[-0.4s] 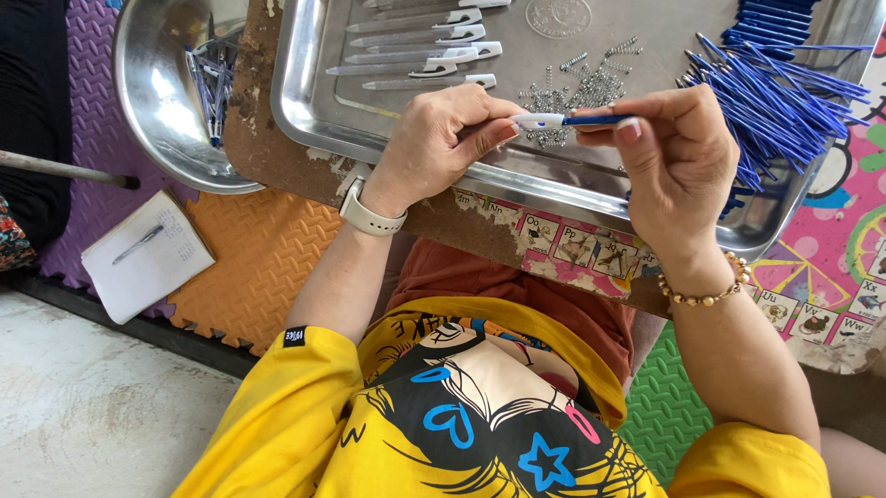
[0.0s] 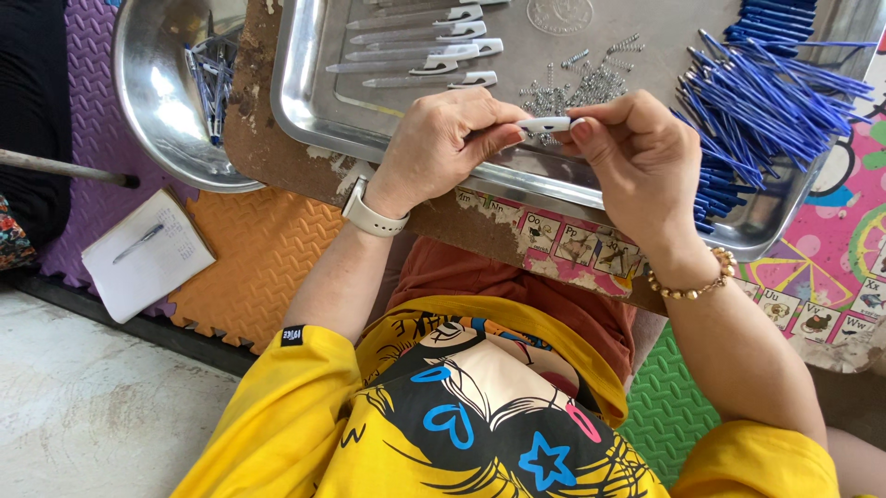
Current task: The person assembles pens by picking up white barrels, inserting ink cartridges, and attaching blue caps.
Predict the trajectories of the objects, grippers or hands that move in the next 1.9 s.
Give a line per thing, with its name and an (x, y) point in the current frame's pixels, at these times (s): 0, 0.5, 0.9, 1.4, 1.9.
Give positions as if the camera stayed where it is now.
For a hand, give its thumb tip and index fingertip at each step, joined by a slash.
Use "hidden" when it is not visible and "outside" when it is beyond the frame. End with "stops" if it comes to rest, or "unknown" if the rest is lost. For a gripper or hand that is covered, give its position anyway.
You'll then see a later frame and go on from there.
white pen barrel: (532, 125) (557, 111) (559, 111) (173, 25) hidden
left hand: (523, 135)/(536, 120) (517, 127)/(540, 103) (519, 129)/(541, 107) (204, 69)/(193, 39) (157, 69)/(125, 35)
right hand: (575, 124)/(576, 122) (616, 100)/(623, 105) (616, 103)/(621, 105) (721, 74)/(716, 75) (762, 48)/(765, 54)

